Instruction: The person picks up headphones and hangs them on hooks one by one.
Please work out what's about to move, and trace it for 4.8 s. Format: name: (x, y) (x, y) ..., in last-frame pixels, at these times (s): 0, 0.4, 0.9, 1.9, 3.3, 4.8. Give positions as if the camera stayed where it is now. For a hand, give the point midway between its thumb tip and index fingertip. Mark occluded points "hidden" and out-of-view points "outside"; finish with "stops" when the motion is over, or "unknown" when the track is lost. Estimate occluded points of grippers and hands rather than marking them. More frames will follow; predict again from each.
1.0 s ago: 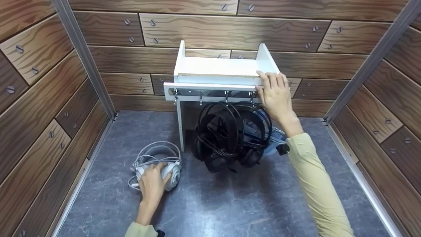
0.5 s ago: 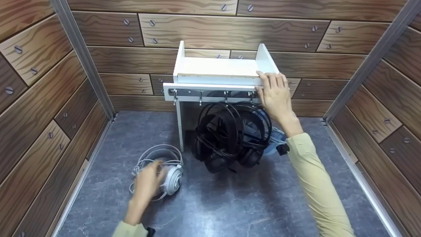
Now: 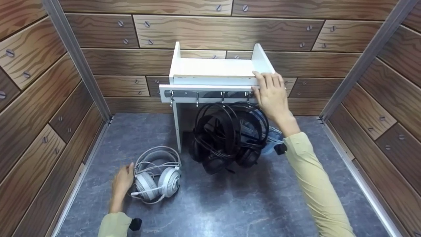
white headphones: (157, 175) (157, 175) (157, 176) (154, 176) (181, 151) (185, 140)
left hand: (139, 166) (140, 169) (141, 170) (137, 163) (167, 128) (177, 118)

